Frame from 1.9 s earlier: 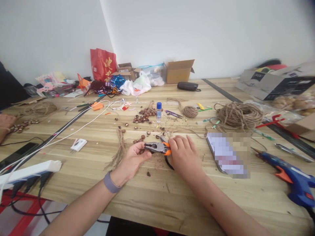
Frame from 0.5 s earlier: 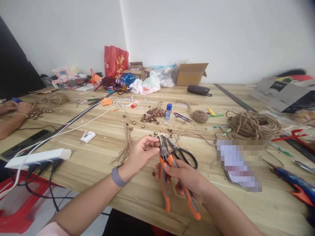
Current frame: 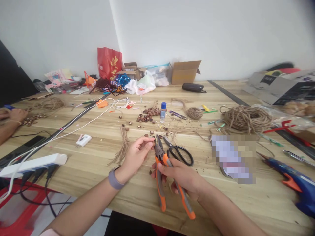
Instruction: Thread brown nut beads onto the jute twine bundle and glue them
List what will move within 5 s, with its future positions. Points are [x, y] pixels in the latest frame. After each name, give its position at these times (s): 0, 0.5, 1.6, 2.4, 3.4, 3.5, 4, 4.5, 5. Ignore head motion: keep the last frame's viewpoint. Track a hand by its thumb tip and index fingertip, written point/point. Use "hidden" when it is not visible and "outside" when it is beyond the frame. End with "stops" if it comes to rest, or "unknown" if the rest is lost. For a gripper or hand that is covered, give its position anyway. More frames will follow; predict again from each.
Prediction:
left hand: [152, 142]/[153, 140] [155, 143]/[151, 145] [153, 142]/[149, 144] [151, 144]/[150, 141] [153, 146]/[150, 146] stops
right hand: [154, 166]/[155, 170] [154, 167]/[155, 174] [153, 167]/[156, 176] [153, 167]/[157, 178] [154, 168]/[156, 178] [154, 168]/[156, 177] [152, 168]/[156, 176] [151, 166]/[158, 174] [151, 168]/[153, 180]

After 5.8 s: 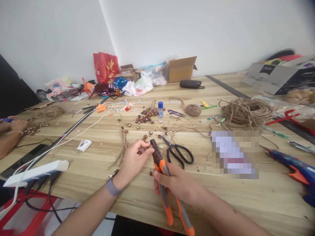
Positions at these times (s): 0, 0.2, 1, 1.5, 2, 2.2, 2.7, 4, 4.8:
orange and grey pliers: [163, 172] [164, 173] [162, 169] [161, 166] [161, 169] stops
brown nut bead: [151, 147] [151, 147] [152, 146] [148, 140] [150, 141] stops
left hand: [152, 148]/[149, 150] [152, 149]/[149, 151] [153, 149]/[150, 149] [149, 140]/[149, 139] [150, 143]/[149, 142] stops
right hand: [152, 173]/[156, 181] [153, 173]/[158, 184] [151, 168]/[155, 172] [151, 165]/[149, 171] [149, 166]/[150, 171] [149, 166]/[150, 173] [149, 170]/[153, 180] [152, 169]/[157, 180] [151, 170]/[152, 180]

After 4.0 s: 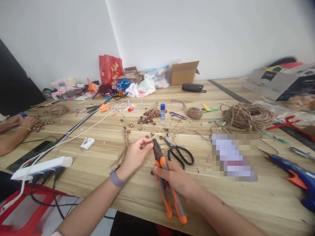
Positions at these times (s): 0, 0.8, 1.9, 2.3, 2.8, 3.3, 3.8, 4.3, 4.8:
orange and grey pliers: [163, 168] [163, 168] [164, 169] [164, 170] [165, 172] [164, 171] [164, 166] [155, 166] [159, 157]
brown nut bead: [153, 142] [153, 143] [154, 145] [154, 146] [155, 147] [154, 146] [155, 141] [154, 142] [147, 138]
left hand: [152, 143]/[152, 142] [152, 145]/[152, 143] [154, 146]/[153, 146] [155, 146]/[153, 147] [156, 148]/[154, 149] [156, 147]/[153, 149] [155, 143]/[154, 143] [154, 144]/[153, 144] [147, 137]/[149, 135]
right hand: [154, 168]/[158, 179] [152, 169]/[153, 178] [156, 177]/[154, 179] [157, 177]/[158, 180] [159, 181]/[161, 182] [156, 174]/[159, 181] [155, 166]/[156, 175] [149, 163]/[157, 170] [162, 154]/[158, 159]

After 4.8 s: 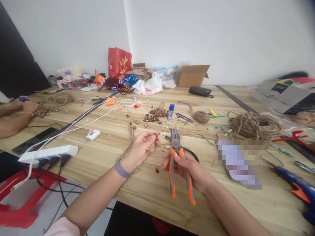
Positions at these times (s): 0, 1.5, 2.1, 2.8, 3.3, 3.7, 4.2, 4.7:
orange and grey pliers: [178, 156] [200, 138] [194, 136] stops
black scissors: [187, 151] [187, 151] [187, 151] [181, 149] [175, 152] [178, 152] [175, 152] [173, 153]
brown nut bead: [157, 136] [153, 142] [158, 144] [163, 149] [161, 147] hidden hidden hidden
jute twine bundle with nut beads: [159, 112] [159, 112] [159, 112] [159, 112] [159, 112] [159, 112] [160, 110] [165, 107]
left hand: [158, 136]/[159, 134] [157, 136]/[157, 141] [162, 143]/[161, 143] [164, 147]/[166, 147] [162, 144]/[162, 145] [151, 125]/[154, 126] [163, 105]/[161, 102] unknown
right hand: [172, 153]/[166, 157] [189, 134]/[197, 138] [184, 142]/[187, 140] [177, 157]/[176, 147] [171, 156]/[172, 147] [176, 155]/[176, 147] [175, 157]/[173, 149] [170, 160]/[171, 153]

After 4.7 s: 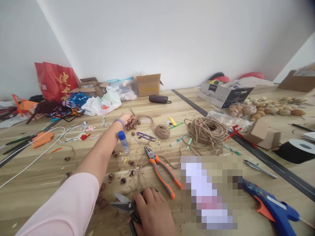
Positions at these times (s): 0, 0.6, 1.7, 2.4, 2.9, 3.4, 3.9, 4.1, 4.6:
black scissors: [132, 208] [132, 205] [135, 203] [133, 207] [128, 217] [132, 213] [128, 220] [127, 221] [128, 218]
brown nut bead: hidden hidden hidden [109, 212] [103, 222] [102, 229] [103, 233] [102, 234] [106, 229]
jute twine bundle with nut beads: [124, 128] [131, 121] stops
right hand: [131, 221]/[133, 201] [133, 214]/[133, 197] [135, 208]/[134, 192] [129, 215]/[129, 198] [121, 228]/[127, 203] [131, 218]/[130, 201] [127, 229]/[122, 210] [128, 227]/[123, 209] [125, 227]/[126, 206]

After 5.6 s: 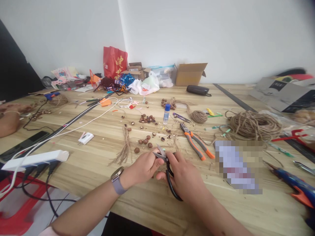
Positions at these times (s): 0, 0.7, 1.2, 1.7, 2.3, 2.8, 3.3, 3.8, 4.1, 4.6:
left hand: [164, 158]/[163, 160] [161, 155]/[158, 165] [162, 153]/[160, 160] [163, 159]/[161, 166] [163, 161]/[156, 173] [161, 153]/[159, 160] [164, 160]/[160, 163] [161, 158]/[157, 166] [161, 157]/[158, 166] [165, 160]/[162, 164]
right hand: [163, 168]/[165, 161] [164, 167]/[169, 168] [160, 166]/[167, 158] [159, 170]/[164, 161] [167, 170]/[167, 167] [165, 164]/[169, 163] [156, 171]/[167, 167] [159, 168]/[167, 169] [161, 167]/[167, 168] [156, 172]/[166, 166]

